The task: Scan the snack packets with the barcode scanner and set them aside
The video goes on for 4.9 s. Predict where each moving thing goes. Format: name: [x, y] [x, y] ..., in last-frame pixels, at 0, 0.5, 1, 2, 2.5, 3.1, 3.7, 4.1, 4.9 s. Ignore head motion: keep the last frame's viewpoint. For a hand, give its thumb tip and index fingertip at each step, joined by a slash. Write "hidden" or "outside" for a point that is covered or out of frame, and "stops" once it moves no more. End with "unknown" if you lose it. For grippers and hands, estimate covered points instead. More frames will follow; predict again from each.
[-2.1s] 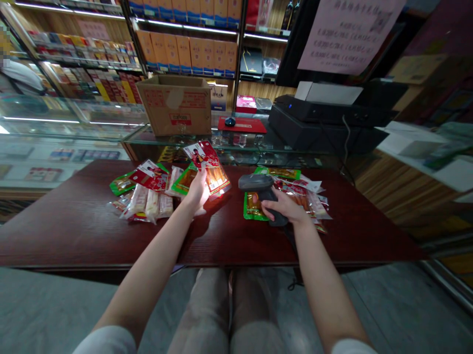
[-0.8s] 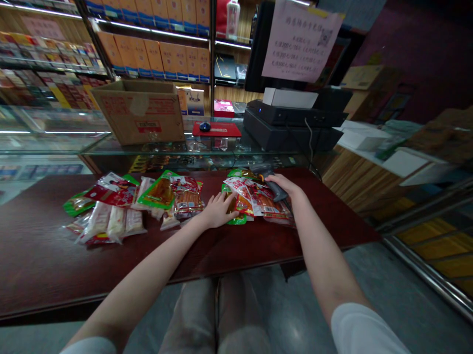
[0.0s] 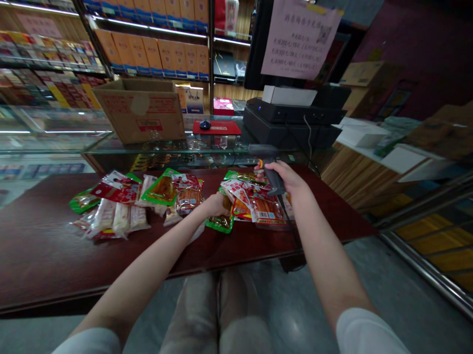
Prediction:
gray barcode scanner: [269, 167] [247, 184] [245, 186] [244, 187] [241, 189] [244, 189] [259, 184] [259, 185] [256, 188]
wide green snack packet: [222, 211] [199, 166] [193, 175] [189, 171] [186, 173] [175, 168] [161, 192] stops
white and red snack packet: [241, 194] [241, 194] [241, 194] [241, 194] [241, 194] [241, 194] [235, 194] [236, 196] [200, 178]
left hand: [231, 216]/[226, 206] [206, 171]/[194, 161] [194, 174]/[198, 169] [190, 173]/[199, 165] [186, 172]/[198, 166] [190, 173]/[173, 162] [232, 191]/[221, 177] [222, 187]/[219, 183] [192, 171]/[190, 170]
right hand: [264, 167]/[262, 165] [238, 177]/[241, 180] [240, 184]/[241, 185] [240, 187]/[239, 188] [237, 192]/[236, 191] [240, 187]/[241, 189] [255, 178]/[252, 179] [253, 177]/[250, 179] [250, 181]/[248, 183]

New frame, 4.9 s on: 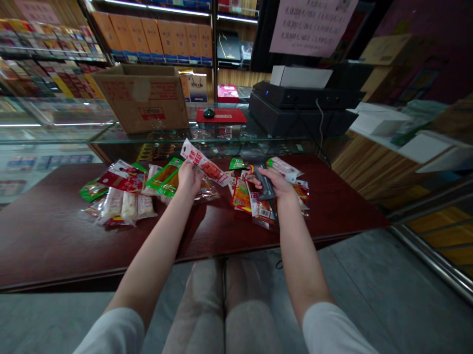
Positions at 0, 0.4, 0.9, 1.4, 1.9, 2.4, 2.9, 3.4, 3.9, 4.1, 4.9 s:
gray barcode scanner: [262, 177] [255, 178] [250, 182] [258, 177] [261, 177] [263, 176] [263, 175] stops
white and red snack packet: [205, 164] [191, 175] [185, 173] [181, 160] [180, 171] [175, 176] [201, 184] stops
pale nougat bar: hidden hidden hidden [230, 182] [230, 182] [230, 182] [224, 184] [222, 176] [201, 178] [196, 172] [197, 166]
left hand: [197, 159]/[194, 158] [177, 156]/[191, 150] [166, 152]/[183, 149] [178, 156]/[177, 152] [207, 179]/[209, 172] [206, 183]/[204, 178] [227, 183]/[221, 176] [221, 178]/[219, 168] [200, 173]/[200, 173] [193, 170]/[193, 170] unknown
right hand: [256, 170]/[254, 172] [251, 180]/[250, 180] [245, 187]/[245, 185] [252, 178]/[251, 178] [253, 174]/[255, 176] stops

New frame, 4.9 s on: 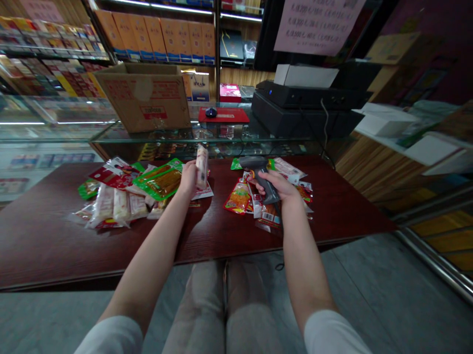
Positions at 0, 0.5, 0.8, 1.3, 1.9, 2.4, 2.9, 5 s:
pale nougat bar: [199, 167] [200, 162] [204, 164] [186, 164] [184, 175] [182, 182] stops
right hand: [256, 174]/[257, 176] [257, 179]/[256, 177] [256, 181]/[254, 179] [257, 177]/[257, 177] [261, 173]/[257, 175] [261, 172]/[260, 174] [261, 172]/[261, 174] [253, 181]/[247, 180]

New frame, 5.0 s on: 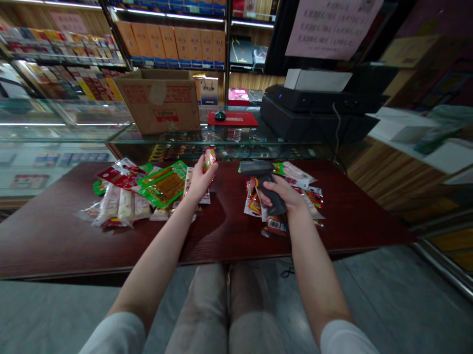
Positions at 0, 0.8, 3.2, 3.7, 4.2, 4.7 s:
gray barcode scanner: [266, 183] [311, 196] [306, 189] [305, 187] [301, 188] [283, 197]
red-topped clear snack packet: [276, 216] [279, 210] [168, 172] [164, 181] stops
narrow green snack packet: [260, 167] [260, 167] [260, 167] [263, 167] [238, 170] [227, 173]
right hand: [262, 184]/[255, 184] [303, 191]/[300, 192] [298, 185]/[295, 186] [296, 181]/[292, 185] [293, 183]/[290, 187] [272, 197]/[275, 194]

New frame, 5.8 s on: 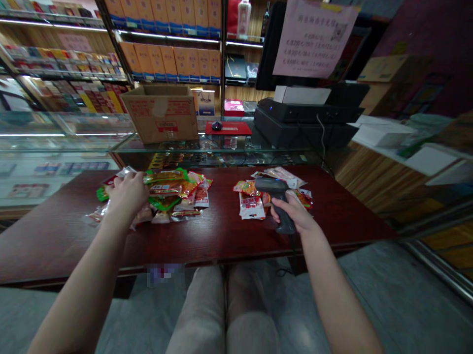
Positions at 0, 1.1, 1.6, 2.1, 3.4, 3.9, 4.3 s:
gray barcode scanner: [279, 201] [278, 195] [255, 187] [263, 186] [275, 183] [245, 177] [250, 181]
small orange snack packet: [246, 187] [225, 170] [218, 172] [205, 163] [155, 178] stops
white and red snack packet: [251, 205] [251, 205] [251, 205] [251, 205] [234, 183] [212, 178] [212, 177]
right hand: [270, 199]/[271, 197] [269, 191]/[271, 192] [247, 183]/[248, 183] [256, 183]/[253, 185] [270, 176]/[267, 179] [239, 172]/[238, 172] [241, 175]/[240, 174]

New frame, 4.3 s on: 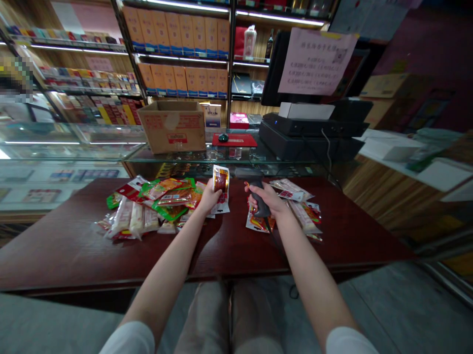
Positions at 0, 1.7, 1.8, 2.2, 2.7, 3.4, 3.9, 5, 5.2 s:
gray barcode scanner: [257, 193] hidden hidden [280, 185] [259, 194] [264, 194] [270, 192] [280, 193] [280, 193]
white and red snack packet: [220, 188] [179, 193] stops
small orange snack packet: [259, 220] [241, 211] [234, 208] [222, 182] [214, 175] [208, 174] [175, 180] [166, 187] [166, 187]
white and red snack packet: [253, 219] [253, 219] [253, 219] [253, 219] [253, 219] [253, 219] [253, 219] [240, 206] [238, 205]
left hand: [221, 190]/[221, 179] [239, 207]/[237, 208] [232, 203]/[232, 206] [217, 180]/[216, 179] [215, 179]/[213, 173] [201, 175]/[198, 164] [187, 181]/[183, 176] [238, 209]/[227, 203] [237, 211]/[227, 201]

